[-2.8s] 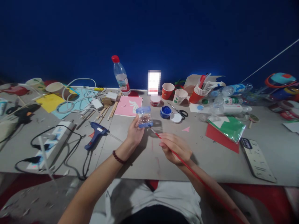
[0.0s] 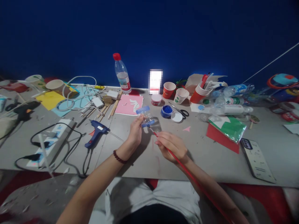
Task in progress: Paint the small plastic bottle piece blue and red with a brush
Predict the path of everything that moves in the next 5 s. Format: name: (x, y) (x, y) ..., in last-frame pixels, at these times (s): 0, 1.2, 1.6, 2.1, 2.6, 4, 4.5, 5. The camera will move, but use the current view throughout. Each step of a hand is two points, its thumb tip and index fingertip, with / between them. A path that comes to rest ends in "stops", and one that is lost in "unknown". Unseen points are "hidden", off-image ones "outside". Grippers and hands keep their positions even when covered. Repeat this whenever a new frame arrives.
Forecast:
small clear plastic bottle piece with blue painted rims: (146, 116) (145, 118) (145, 118) (145, 118) (146, 117) (160, 126) (154, 120) (148, 116)
long red paintbrush: (182, 166) (167, 167) (165, 167) (168, 166) (176, 166) (189, 132) (187, 134) (191, 159)
left hand: (142, 114)/(144, 117) (143, 115)/(145, 118) (143, 115)/(144, 118) (143, 114)/(145, 118) (143, 113)/(145, 118) (155, 127)/(161, 122) (151, 121)/(154, 117) (144, 115)/(146, 114)
right hand: (157, 142)/(155, 140) (150, 148)/(149, 147) (149, 148)/(149, 148) (152, 149)/(150, 149) (155, 151)/(153, 146) (168, 127)/(172, 118) (174, 125)/(179, 120) (176, 142)/(169, 142)

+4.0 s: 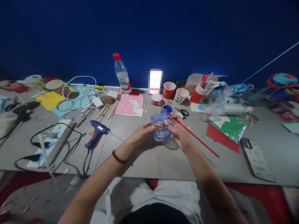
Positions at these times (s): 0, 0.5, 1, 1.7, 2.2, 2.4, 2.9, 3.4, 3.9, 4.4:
small clear plastic bottle piece with blue painted rims: (161, 126) (155, 120) (148, 116) stops
long red paintbrush: (189, 131) (187, 134) (192, 158) (192, 159) (191, 160) (189, 161) (187, 163) (182, 161) (183, 164) (183, 164)
left hand: (156, 127)/(161, 122) (151, 121)/(154, 117) (144, 115)/(146, 114) (145, 115)/(145, 114) (144, 114)/(146, 115) (145, 115)/(146, 116) (146, 115)/(146, 117) (142, 114)/(143, 115) stops
right hand: (168, 127)/(173, 118) (175, 125)/(179, 120) (176, 142)/(169, 142) (175, 145)/(170, 150) (174, 146)/(168, 149) (171, 145)/(166, 149) (170, 146)/(165, 151) (168, 145)/(161, 135) (167, 146)/(157, 141) (168, 145)/(157, 140)

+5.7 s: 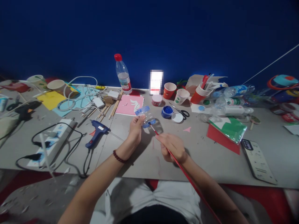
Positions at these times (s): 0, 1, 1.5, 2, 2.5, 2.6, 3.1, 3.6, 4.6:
small clear plastic bottle piece with blue painted rims: (145, 117) (146, 117) (146, 117) (147, 118) (147, 119) (146, 119) (155, 121) (160, 122) (149, 119)
long red paintbrush: (178, 164) (177, 166) (176, 166) (175, 166) (175, 166) (176, 166) (184, 140) (184, 136) (204, 131)
left hand: (145, 114)/(142, 118) (145, 114)/(143, 119) (146, 115)/(143, 119) (147, 116)/(142, 119) (149, 117)/(141, 119) (149, 117)/(140, 119) (155, 122)/(149, 120) (152, 119)/(152, 121) (144, 114)/(148, 117)
right hand: (163, 145)/(155, 138) (161, 146)/(153, 139) (162, 148)/(153, 142) (162, 148)/(153, 143) (161, 147)/(154, 142) (162, 146)/(153, 143) (168, 126)/(169, 122) (166, 126)/(174, 119) (189, 113)/(184, 109)

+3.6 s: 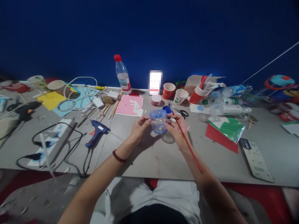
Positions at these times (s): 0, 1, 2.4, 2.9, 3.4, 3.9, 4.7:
small clear plastic bottle piece with blue painted rims: (159, 121) (148, 118) (153, 118) stops
long red paintbrush: (183, 135) (202, 130) (182, 92) (183, 92) (182, 91) (183, 88) (177, 88)
left hand: (151, 119)/(151, 120) (143, 114)/(147, 117) (151, 111)/(154, 114) stops
right hand: (165, 125)/(173, 119) (188, 113)/(182, 109) (171, 102)/(169, 107) (173, 101)/(170, 106) (174, 101)/(171, 107) (173, 100)/(173, 104) (167, 101)/(168, 106)

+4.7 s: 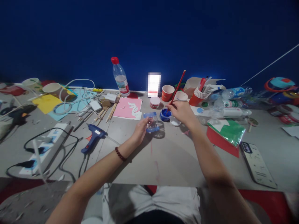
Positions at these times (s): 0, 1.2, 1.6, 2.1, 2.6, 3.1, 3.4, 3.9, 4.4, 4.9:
long red paintbrush: (176, 91) (188, 87) (210, 100) (187, 167) (186, 168) (185, 169) (184, 169) (180, 170) (182, 170) (184, 170)
right hand: (166, 105)/(167, 109) (172, 98)/(173, 103) (180, 102)/(176, 103) (170, 151)/(165, 146) (168, 148)/(164, 145) (167, 150)/(162, 147) (168, 150)/(163, 146) (165, 150)/(160, 147) (167, 153)/(161, 151) (168, 152)/(161, 148)

